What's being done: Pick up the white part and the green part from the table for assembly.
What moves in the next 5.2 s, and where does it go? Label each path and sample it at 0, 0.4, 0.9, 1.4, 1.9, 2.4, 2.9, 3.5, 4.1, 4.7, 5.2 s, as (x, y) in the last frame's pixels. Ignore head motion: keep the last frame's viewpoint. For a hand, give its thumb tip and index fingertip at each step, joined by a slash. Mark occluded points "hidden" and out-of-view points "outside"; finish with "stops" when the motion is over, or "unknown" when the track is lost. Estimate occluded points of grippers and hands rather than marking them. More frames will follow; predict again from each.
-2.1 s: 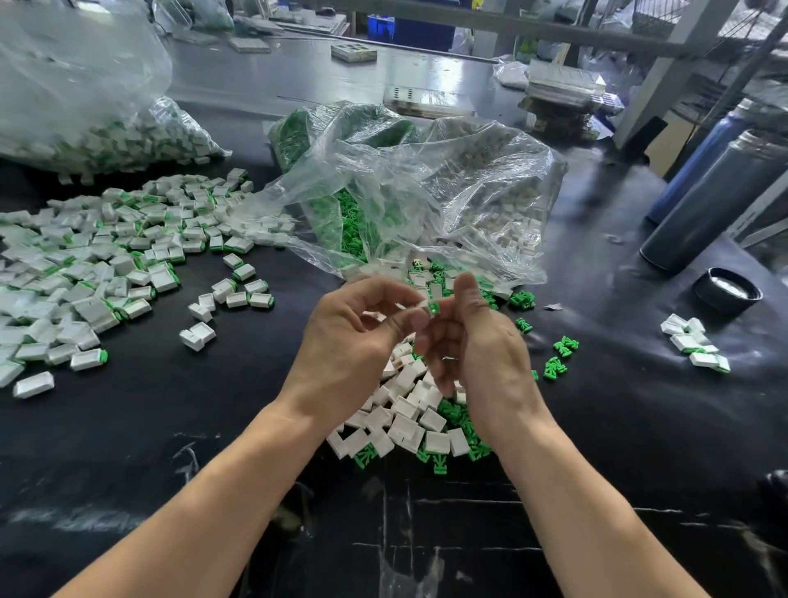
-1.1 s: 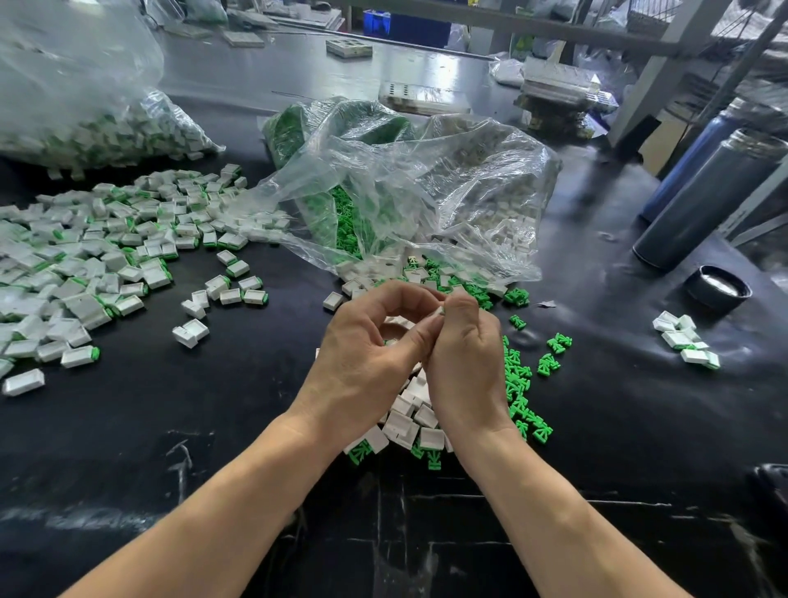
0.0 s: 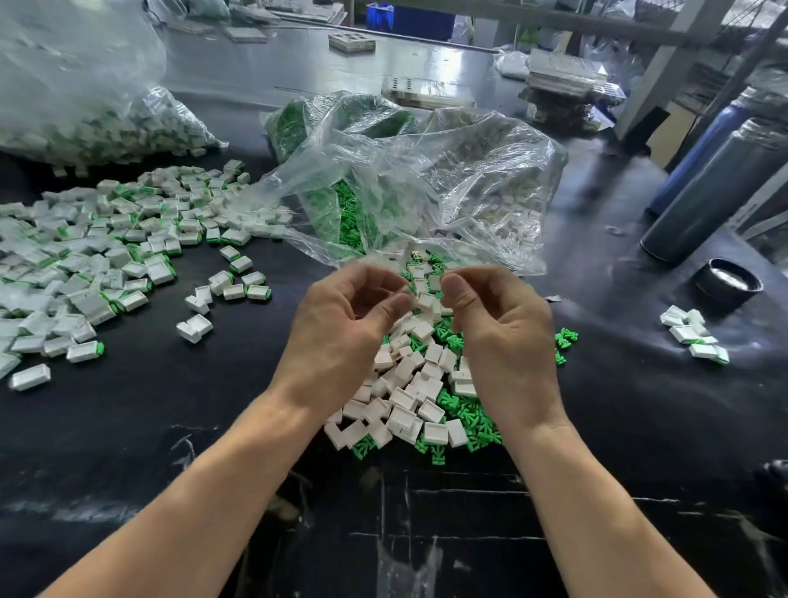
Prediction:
white plastic housing: hidden hidden hidden hidden hidden (365, 340) (390, 291) (400, 290) (399, 295) (396, 305) (395, 309)
green plastic clip: hidden hidden hidden hidden hidden hidden (417, 294) (420, 288) (414, 291) (409, 306) (408, 312)
left hand: (410, 299)/(406, 289) (285, 293)/(290, 294) (330, 312)/(332, 311) (354, 338)/(347, 345) (350, 318)/(347, 326) (362, 334)/(361, 334) (380, 297)/(385, 277) (395, 301)/(400, 286) (410, 302)/(406, 290) (407, 315)/(404, 301) (407, 322)/(403, 306)
right hand: (444, 278)/(441, 285) (454, 298)/(458, 321) (447, 332)/(454, 329) (445, 325)/(457, 328) (440, 302)/(448, 304) (434, 304)/(438, 302) (424, 305)/(419, 290) (424, 297)/(431, 284) (416, 301)/(421, 288) (411, 312)/(412, 299) (414, 317)/(409, 303)

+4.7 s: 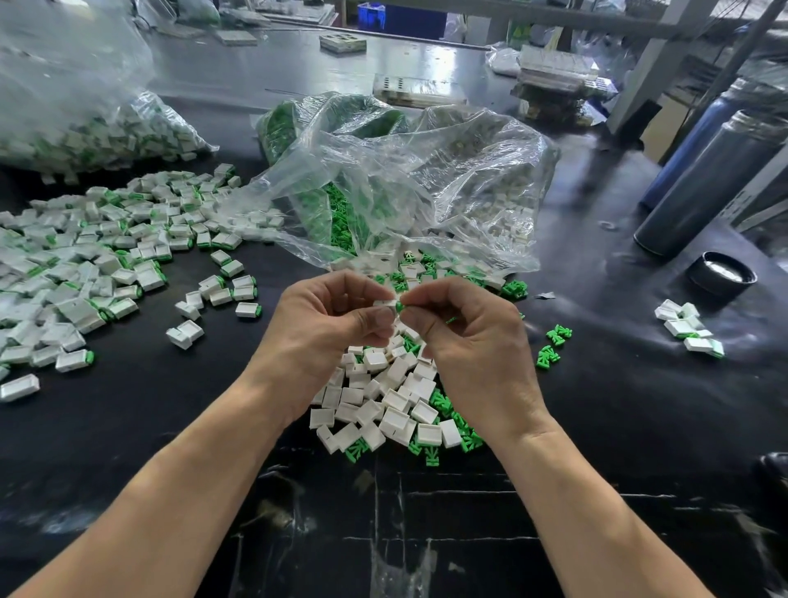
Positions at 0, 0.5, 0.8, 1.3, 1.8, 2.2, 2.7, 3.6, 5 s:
white plastic housing: (385, 306) (385, 310) (390, 307) (389, 294) (393, 311) (395, 316) (399, 306) (395, 296) (408, 306)
green plastic clip: (399, 307) (398, 313) (401, 308) (402, 291) (403, 313) (405, 313) (407, 304) (409, 296) (416, 304)
left hand: (396, 316)/(393, 302) (397, 323)/(393, 307) (400, 319)/(394, 304) (396, 304)/(393, 286) (397, 323)/(398, 306) (393, 327)/(400, 310) (400, 316)/(403, 303) (396, 313)/(401, 277) (408, 319)/(413, 297)
right hand: (402, 313)/(401, 300) (404, 318)/(399, 304) (405, 316)/(402, 304) (407, 300)/(406, 298) (407, 317)/(405, 317) (409, 322)/(405, 323) (413, 310)/(409, 311) (417, 302)/(414, 298) (421, 310)/(415, 312)

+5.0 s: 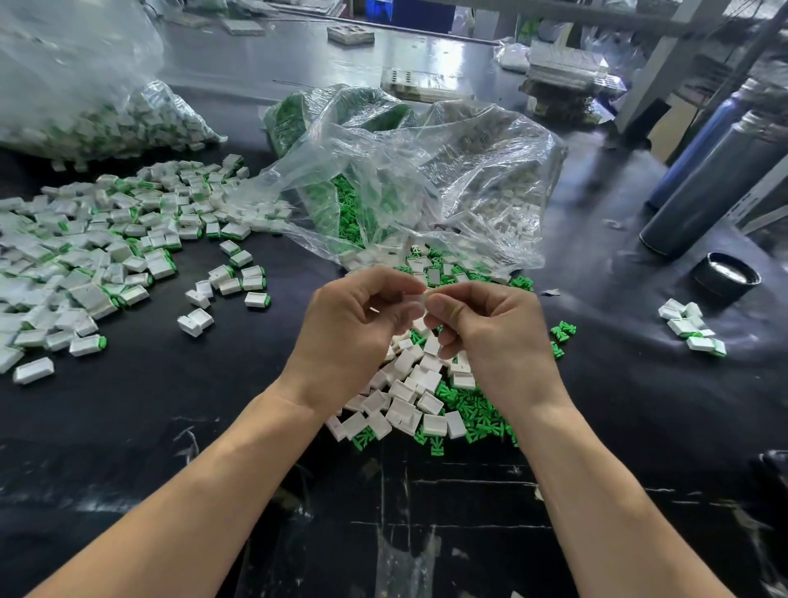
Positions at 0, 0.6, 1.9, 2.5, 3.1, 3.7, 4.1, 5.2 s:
white plastic housing: (416, 298) (441, 301) (440, 306) (437, 305) (438, 306) (439, 301) (438, 300) (413, 293)
green plastic clip: (425, 297) (452, 300) (447, 306) (447, 303) (445, 301) (443, 298) (443, 297) hidden
left hand: (416, 312)/(422, 290) (440, 306)/(437, 302) (438, 313)/(443, 306) (434, 314)/(440, 305) (433, 317)/(443, 308) (441, 310)/(445, 305) (439, 308)/(445, 305) (409, 305)/(411, 293)
right hand: (429, 303)/(424, 305) (466, 256)/(410, 329) (454, 271)/(400, 294) (452, 269)/(413, 319) (451, 275)/(399, 315) (453, 274)/(400, 317) (452, 276)/(395, 302) (419, 296)/(418, 293)

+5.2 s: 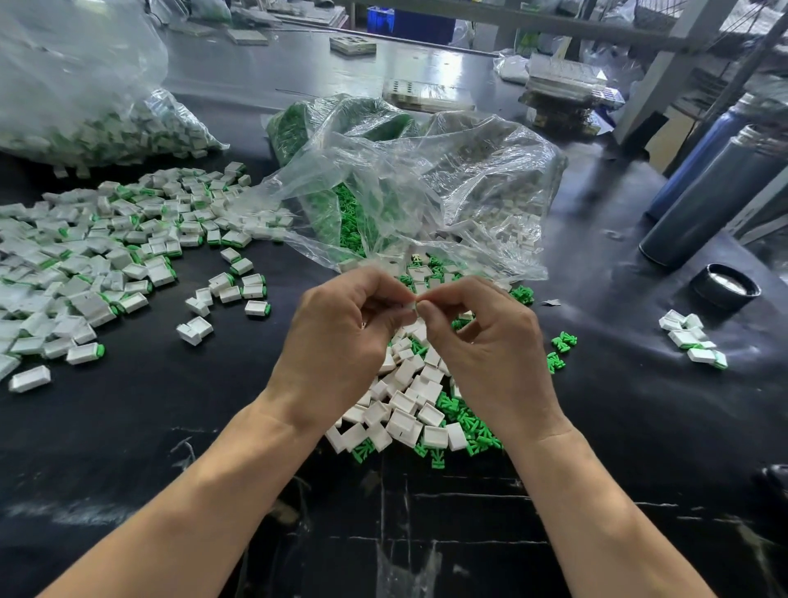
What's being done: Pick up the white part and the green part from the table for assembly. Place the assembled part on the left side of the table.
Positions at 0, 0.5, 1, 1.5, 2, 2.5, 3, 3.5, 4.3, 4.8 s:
green plastic clip: hidden (415, 299) (417, 310) (421, 315) (415, 304) (412, 310) hidden hidden hidden hidden
left hand: (410, 315)/(413, 303) (405, 308)/(407, 295) (404, 321)/(412, 306) (406, 322)/(414, 307) (404, 308)/(406, 306) (405, 316)/(405, 313) (408, 310)/(406, 306) (405, 319)/(404, 313) (259, 288)/(260, 276) (364, 344)/(341, 346)
right hand: (420, 307)/(420, 303) (422, 307)/(428, 296) (419, 319)/(425, 312) (429, 323)/(431, 319) (419, 313)/(416, 291) (422, 314)/(412, 294) (435, 300)/(422, 285) (416, 317)/(408, 299) (449, 301)/(445, 304) (464, 319)/(460, 320)

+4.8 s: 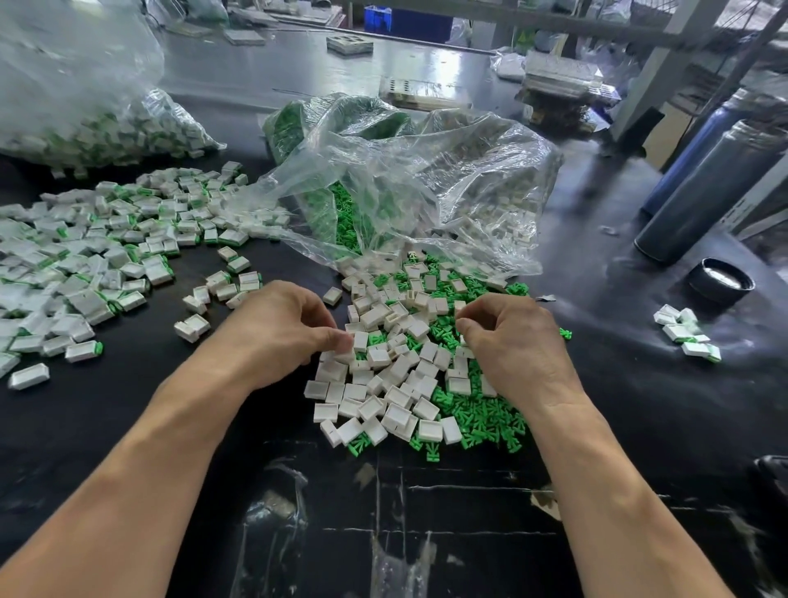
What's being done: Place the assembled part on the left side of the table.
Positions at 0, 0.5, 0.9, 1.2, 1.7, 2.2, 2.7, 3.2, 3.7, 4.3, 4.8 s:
white plastic housing: (343, 354) (365, 326) (392, 297) (393, 295) (363, 291) (378, 299) (394, 306) (394, 299) (394, 306) (399, 311) (402, 310)
green plastic clip: hidden hidden (447, 302) (440, 299) (433, 294) (420, 295) (404, 302) (409, 297) (403, 306) (406, 311) (412, 304)
left hand: (360, 340)/(337, 342) (369, 314)/(359, 320) (380, 301)/(383, 288) (386, 301)/(402, 280) (387, 293)/(382, 291) (391, 307)/(403, 290) (413, 319)/(396, 308) (397, 310)/(402, 303) (394, 314)/(400, 310) stops
right hand: (459, 315)/(455, 316) (443, 327)/(452, 333) (449, 295)/(448, 292) (441, 299)/(436, 285) (438, 295)/(436, 282) (430, 295)/(419, 283) (409, 309)/(409, 294) (413, 303)/(414, 291) (406, 310)/(407, 308) (412, 315)/(408, 314) (412, 314)/(409, 315)

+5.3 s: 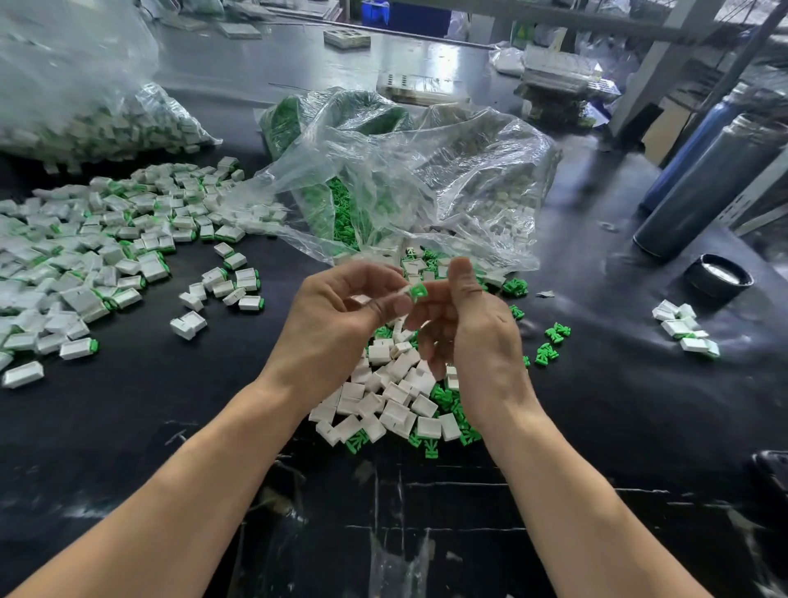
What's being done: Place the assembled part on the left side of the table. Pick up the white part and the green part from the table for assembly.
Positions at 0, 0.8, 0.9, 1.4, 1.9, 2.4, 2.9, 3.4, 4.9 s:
white plastic housing: (405, 292) (431, 313) (432, 311) (433, 309) (433, 307) (431, 306) (411, 296) (404, 297) (220, 298)
green plastic clip: (417, 292) (438, 311) (438, 309) (438, 307) (436, 305) (428, 300) (420, 296) hidden (231, 294)
left hand: (413, 302)/(408, 294) (437, 322)/(438, 312) (439, 320)/(437, 310) (439, 317)/(438, 307) (435, 318)/(438, 308) (435, 316)/(438, 310) (419, 305)/(416, 297) (409, 309)/(409, 300) (315, 301)/(335, 267)
right hand: (461, 254)/(406, 304) (453, 275)/(403, 307) (452, 277)/(401, 310) (448, 273)/(397, 307) (448, 278)/(410, 332) (450, 274)/(404, 328) (448, 261)/(421, 310) (413, 300)/(410, 290) (444, 316)/(440, 310)

